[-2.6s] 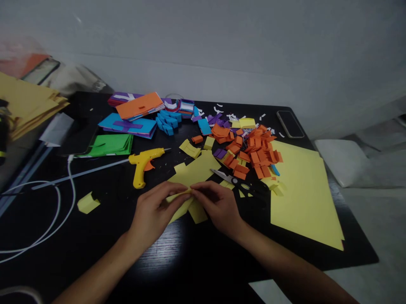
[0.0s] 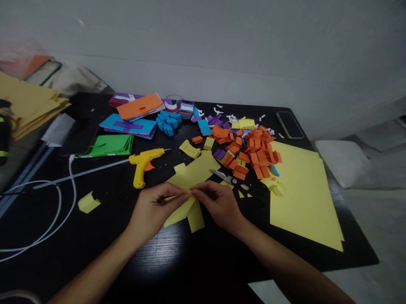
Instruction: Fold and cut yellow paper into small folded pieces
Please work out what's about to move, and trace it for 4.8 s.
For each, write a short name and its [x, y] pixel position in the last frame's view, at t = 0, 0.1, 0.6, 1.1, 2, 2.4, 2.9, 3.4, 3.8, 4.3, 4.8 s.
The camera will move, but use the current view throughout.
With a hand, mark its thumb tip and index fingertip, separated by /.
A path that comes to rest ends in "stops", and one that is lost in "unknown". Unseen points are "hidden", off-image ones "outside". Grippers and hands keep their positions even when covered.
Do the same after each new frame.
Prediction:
left hand: [189, 196]/[186, 197] [188, 197]/[186, 198] [187, 196]/[186, 197] [188, 196]/[186, 197] [179, 186]/[176, 182] [181, 207]/[178, 181] [185, 205]/[191, 195] [178, 210]/[189, 210] [186, 210]/[179, 219] [185, 214]/[184, 215] [185, 227]/[184, 185]
right hand: [192, 192]/[190, 192] [193, 190]/[190, 193] [194, 188]/[194, 200] [194, 188]/[195, 200] [198, 196]/[187, 185] [191, 200]/[191, 194] [193, 203]/[192, 195] [199, 195]/[197, 198] [197, 198]/[193, 199] [192, 199]/[193, 198] [192, 201]/[190, 196]

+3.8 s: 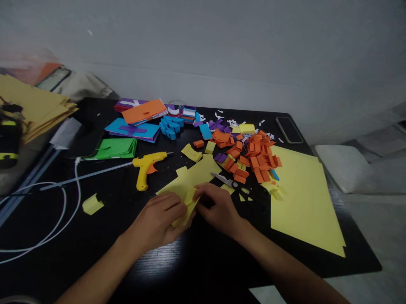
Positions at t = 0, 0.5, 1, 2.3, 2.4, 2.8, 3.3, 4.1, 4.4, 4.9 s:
left hand: [187, 212]/[181, 221] [187, 216]/[186, 217] [187, 229]/[186, 187] [185, 204]/[185, 206] [185, 204]/[186, 206] [184, 206]/[192, 194] [186, 211]/[197, 200] [189, 209]/[199, 198] [189, 211]/[198, 204] [191, 199]/[193, 197]
right hand: [198, 201]/[194, 202] [194, 202]/[195, 201] [194, 203]/[192, 198] [190, 217]/[187, 207] [189, 216]/[188, 206] [194, 213]/[191, 204] [193, 210]/[191, 202] [194, 205]/[187, 202] [195, 202]/[190, 206] [190, 204]/[188, 198]

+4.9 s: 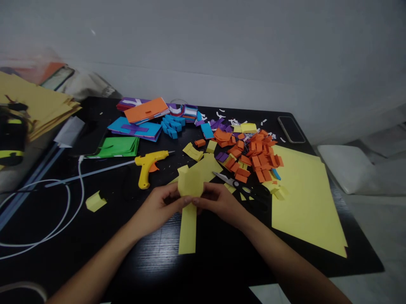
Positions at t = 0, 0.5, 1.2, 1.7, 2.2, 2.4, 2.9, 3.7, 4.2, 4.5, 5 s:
creased yellow paper strip: [190, 203] [190, 200] [187, 199] [187, 202] [189, 198] [189, 198] [190, 195] [192, 201] [193, 193] stops
left hand: [193, 197]/[195, 195] [192, 194]/[189, 194] [194, 192]/[186, 192] [197, 198]/[191, 191] [194, 192]/[186, 188] [193, 192]/[185, 188] [189, 188]/[186, 186] [177, 201]/[195, 200] [192, 193]/[190, 196] stops
right hand: [192, 202]/[190, 196] [192, 201]/[193, 192] [192, 201]/[189, 199] [193, 201]/[190, 204] [193, 202]/[191, 190] [193, 200]/[192, 189] [192, 199]/[194, 193] [195, 195]/[196, 200] [193, 195]/[198, 198] [192, 195]/[196, 201] [194, 194]/[197, 201]

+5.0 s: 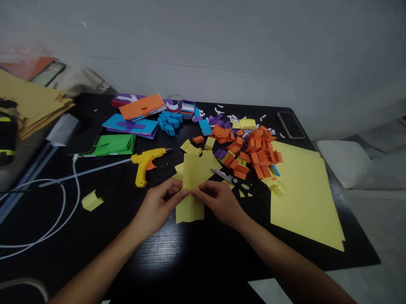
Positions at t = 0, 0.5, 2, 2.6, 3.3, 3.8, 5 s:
creased yellow paper strip: [190, 191] [190, 191] [185, 192] [189, 188] [193, 186] [202, 182] [193, 194]
left hand: [188, 190]/[186, 194] [187, 191]/[182, 197] [189, 191]/[189, 196] [188, 189]/[187, 194] [185, 189]/[185, 195] [183, 190]/[181, 198] [179, 196]/[192, 194]
right hand: [192, 192]/[195, 199] [191, 192]/[194, 199] [193, 194]/[193, 201] [193, 191]/[194, 193] [195, 187]/[202, 196] [202, 181]/[205, 189] [199, 188]/[190, 189]

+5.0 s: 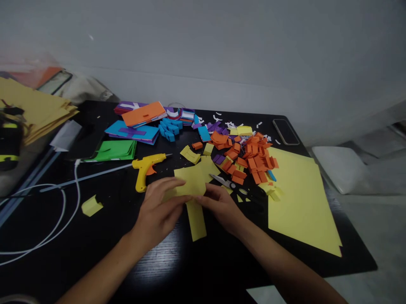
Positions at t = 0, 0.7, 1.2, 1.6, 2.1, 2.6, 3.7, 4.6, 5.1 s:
creased yellow paper strip: [193, 198] [192, 208] [192, 211] [191, 210] [187, 208] [187, 208] [187, 216] [192, 200] [190, 198]
left hand: [179, 201]/[191, 199] [187, 197]/[186, 197] [181, 192]/[178, 193] [178, 195]/[178, 196] [183, 194]/[179, 190] [181, 191]/[178, 196] [185, 205]/[185, 210] [188, 197]/[185, 190] [192, 199]/[182, 208]
right hand: [198, 193]/[189, 194] [192, 206]/[193, 200] [193, 207]/[193, 198] [190, 200]/[185, 208] [187, 203]/[186, 213] [188, 203]/[187, 212] [186, 214]/[189, 221] [193, 196]/[199, 191] [193, 191]/[194, 194]

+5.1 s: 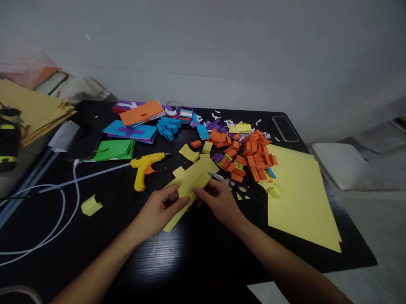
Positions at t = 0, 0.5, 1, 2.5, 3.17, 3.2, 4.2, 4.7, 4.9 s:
creased yellow paper strip: [189, 196] [189, 194] [190, 191] [187, 201] [186, 205] [186, 205] [187, 209] [182, 207] [187, 191]
left hand: [191, 197]/[181, 207] [195, 200]/[192, 206] [193, 199]/[189, 205] [186, 207]/[182, 205] [183, 201]/[183, 204] [183, 201]/[183, 205] [186, 204]/[182, 215] [184, 199]/[179, 211] [184, 191]/[182, 201]
right hand: [192, 189]/[193, 192] [191, 190]/[193, 197] [196, 185]/[197, 193] [190, 196]/[193, 195] [199, 196]/[190, 198] [198, 197]/[190, 198] [189, 197]/[191, 189] [204, 176]/[203, 177] [198, 184]/[195, 185]

